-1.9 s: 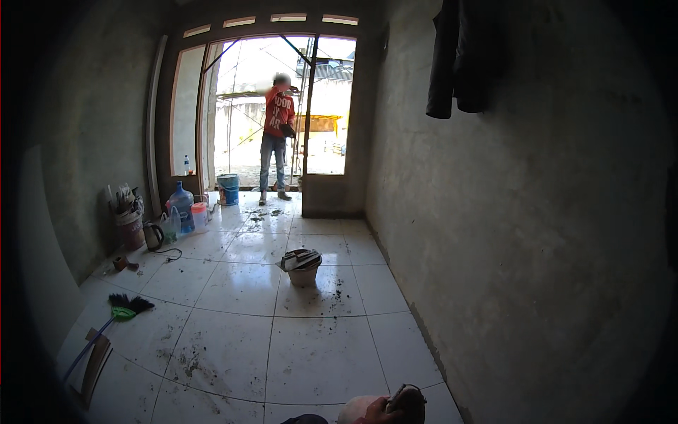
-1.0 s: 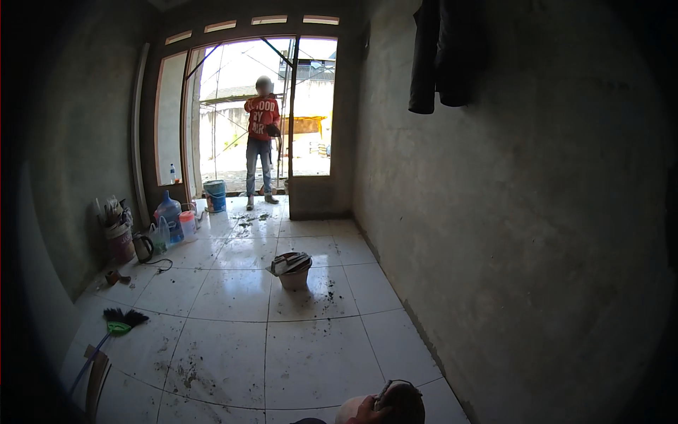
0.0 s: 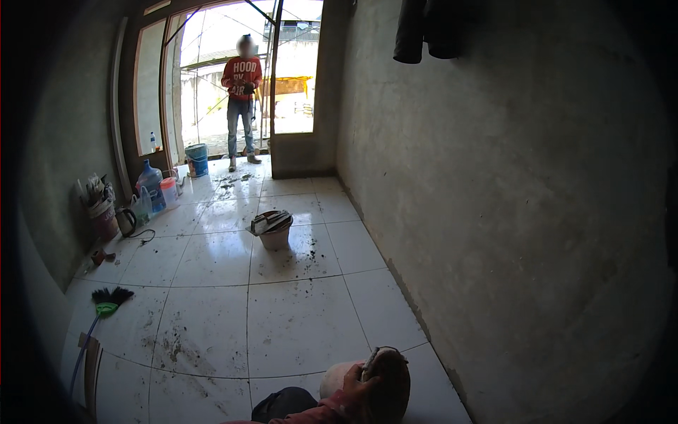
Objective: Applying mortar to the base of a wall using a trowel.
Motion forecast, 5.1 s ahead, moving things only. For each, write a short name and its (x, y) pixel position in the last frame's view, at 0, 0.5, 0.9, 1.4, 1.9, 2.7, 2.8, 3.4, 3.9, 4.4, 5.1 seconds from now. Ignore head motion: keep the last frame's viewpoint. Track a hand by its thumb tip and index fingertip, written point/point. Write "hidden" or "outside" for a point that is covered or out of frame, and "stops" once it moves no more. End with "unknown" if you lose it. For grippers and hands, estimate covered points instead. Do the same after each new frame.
orange mortar bucket with wire handle: (376, 387) (376, 384) (376, 385) (375, 381) (369, 368) (358, 369) (357, 369) (370, 380) (383, 390) (375, 387) (362, 383)
steel trowel: hidden hidden hidden (418, 423) (433, 381) (418, 396) (411, 395) (434, 413) (404, 423) (450, 420) (470, 416)
left hand: (379, 378)/(371, 365) (379, 374)/(372, 361) (380, 375)/(371, 363) (364, 359)/(357, 355) (346, 324)/(351, 325) (341, 321)/(341, 322) (340, 321)/(341, 321) (354, 335)/(355, 338) (365, 361)/(364, 363) (352, 352)/(353, 354) (333, 349)/(338, 346)
right hand: outside outside outside outside (430, 412)/(437, 404) (431, 418)/(424, 422) (426, 416)/(419, 422) outside outside outside outside

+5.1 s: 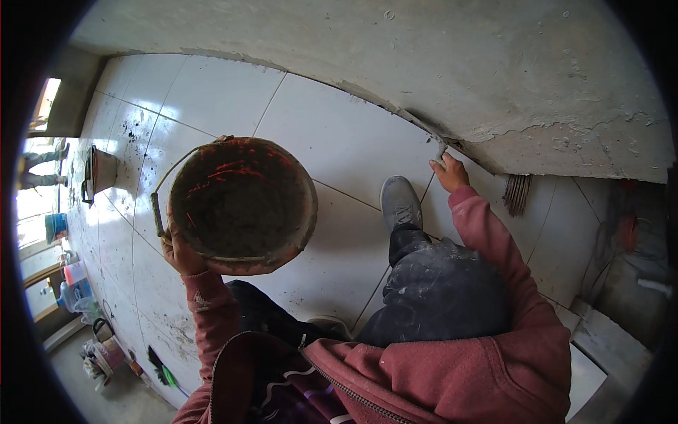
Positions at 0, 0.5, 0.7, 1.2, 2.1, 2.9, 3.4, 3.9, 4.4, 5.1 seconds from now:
orange mortar bucket with wire handle: (243, 206) (245, 203) (248, 201) (251, 199) (254, 196) (256, 192) (255, 199) (260, 208) (261, 205) (242, 208)
steel trowel: (424, 126) (419, 121) (410, 130) (409, 124) (398, 107) (410, 131) (351, 141) (310, 192) (304, 193) (434, 148)
left hand: (173, 223)/(176, 210) (174, 213)/(181, 208) (176, 208)/(184, 203) (183, 201)/(188, 195) (191, 193)/(193, 187) (192, 188)/(194, 183) (195, 197)/(194, 188) (227, 215)/(223, 207) (229, 210)/(226, 202) (173, 221)/(177, 213)
right hand: (431, 162)/(442, 160) (426, 154)/(438, 150) (420, 159)/(431, 155) (415, 152)/(425, 151) (405, 136)/(414, 137) (418, 157)/(429, 155) (380, 170)/(389, 165) (341, 206)/(349, 200) (325, 209)/(334, 201) (444, 182)/(453, 175)

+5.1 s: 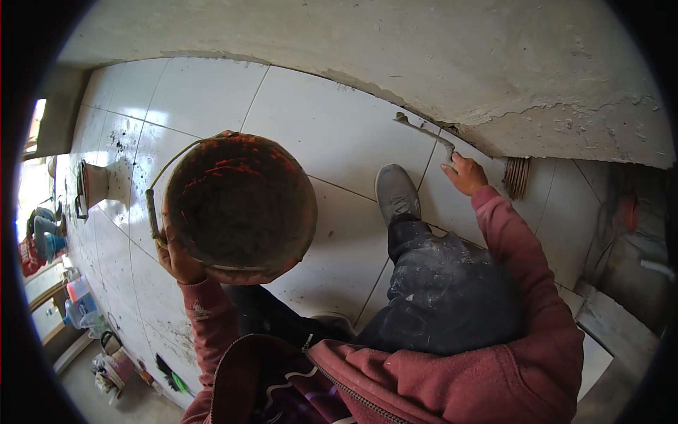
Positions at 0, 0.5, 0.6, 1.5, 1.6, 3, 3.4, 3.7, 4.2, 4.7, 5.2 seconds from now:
steel trowel: (430, 134) (444, 123) (430, 132) (428, 115) (427, 112) (426, 126) (434, 118) (409, 120) (387, 111) (362, 101) (347, 96)
left hand: (169, 228)/(173, 220) (167, 237)/(173, 232) (168, 235)/(174, 230) (170, 225)/(173, 211) (169, 226)/(173, 213) (169, 225)/(172, 215) (172, 222)/(173, 209) (170, 225)/(171, 210) (171, 217)/(180, 209) (170, 216)/(176, 202) (177, 209)/(180, 193)
right hand: (443, 167)/(452, 159) (447, 160)/(457, 156) (442, 161)/(452, 157) (436, 143)/(446, 139) (435, 145)/(444, 143) (437, 155)/(448, 157) (438, 148)/(449, 151) (422, 147)/(433, 149) (401, 137)/(412, 139) (377, 132)/(386, 127) (362, 124)/(373, 118)

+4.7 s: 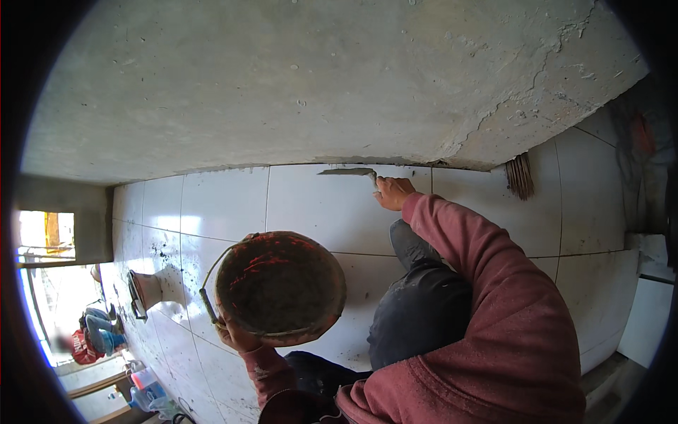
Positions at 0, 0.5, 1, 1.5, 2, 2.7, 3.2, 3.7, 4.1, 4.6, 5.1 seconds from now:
orange mortar bucket with wire handle: (281, 288) (281, 286) (280, 287) (280, 287) (279, 286) (278, 289) (296, 292) (291, 294) (289, 289) (282, 293) (280, 292)
steel trowel: (354, 172) (340, 172) (324, 161) (330, 164) (348, 168) (325, 207) (326, 267) (340, 255) (399, 218) (453, 188) (449, 172)
left hand: (223, 311)/(225, 299) (227, 305)/(226, 292) (226, 303)/(226, 290) (224, 305)/(226, 295) (222, 306)/(225, 298) (228, 310)/(229, 299) (264, 319)/(259, 309) (250, 322)/(248, 310) (236, 316)/(238, 306) (228, 326)/(226, 318) (226, 322)/(224, 313)
right hand: (376, 194)/(383, 186) (361, 192)/(369, 183) (350, 189)/(359, 180) (353, 191)/(361, 181) (374, 192)/(381, 182) (363, 222)/(370, 210) (347, 280)/(350, 271) (378, 253)/(374, 237) (428, 233)/(431, 218) (474, 211)/(481, 202) (468, 198)/(474, 186)

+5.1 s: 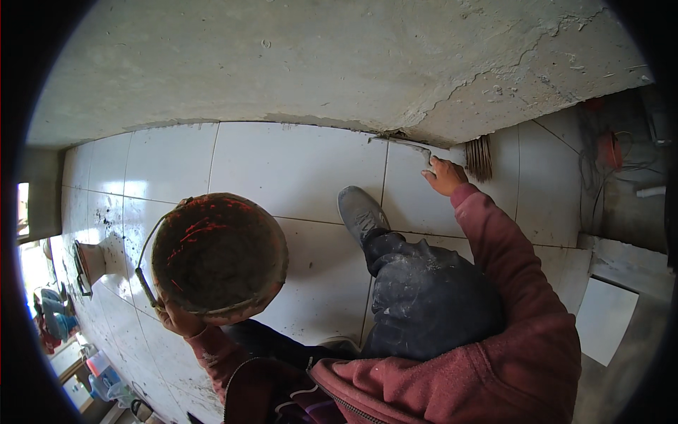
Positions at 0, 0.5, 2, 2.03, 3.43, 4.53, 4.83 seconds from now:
orange mortar bucket with wire handle: (219, 259) (220, 258) (221, 256) (221, 255) (220, 257) (230, 250) (233, 256)
steel trowel: (409, 144) (412, 145) (370, 142) (371, 140) (388, 138) (261, 197) (276, 234)
left hand: (163, 293)/(161, 283) (163, 291)/(163, 281) (163, 282)/(161, 269) (163, 282)/(161, 268) (162, 290)/(161, 281) (182, 275)/(181, 264) (201, 274)/(194, 265)
right hand: (426, 173)/(433, 162) (423, 170)/(431, 161) (391, 163)/(399, 153) (389, 163)/(398, 154) (404, 164)/(412, 152) (304, 211)/(308, 197) (298, 248)/(304, 240)

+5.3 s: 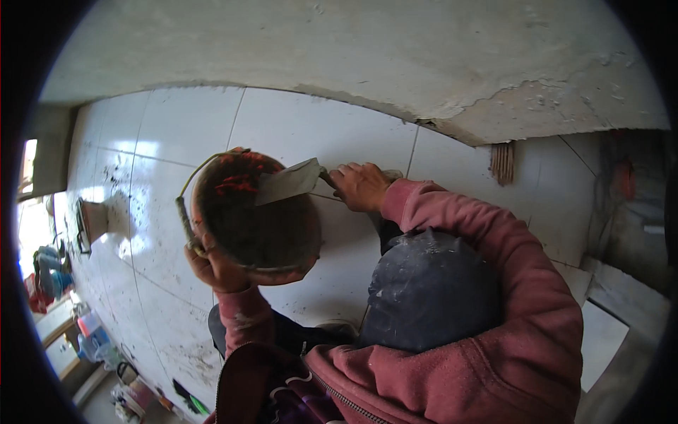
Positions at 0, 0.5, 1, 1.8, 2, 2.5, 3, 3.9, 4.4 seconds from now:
orange mortar bucket with wire handle: (256, 219) (242, 215) (236, 218) (237, 219) (244, 224) (261, 219) (243, 221) (227, 226) (226, 228)
steel trowel: (293, 181) (443, 152) (461, 138) (385, 144) (286, 181) (293, 200) (351, 157) (449, 129) (462, 137)
left hand: (208, 234)/(204, 216) (174, 231)/(177, 214) (167, 241)/(170, 228) (178, 248)/(176, 229) (194, 245)/(193, 232) (225, 247)/(217, 232) (183, 245)/(183, 228) (162, 262)/(163, 248) (163, 270)/(165, 260)
right hand: (343, 192)/(341, 178) (462, 183)/(468, 172) (468, 174)/(477, 167) (410, 184)/(417, 168) (330, 203)/(337, 195) (313, 225)/(316, 214) (386, 185)/(388, 171) (466, 157)/(474, 148) (472, 172)/(481, 165)

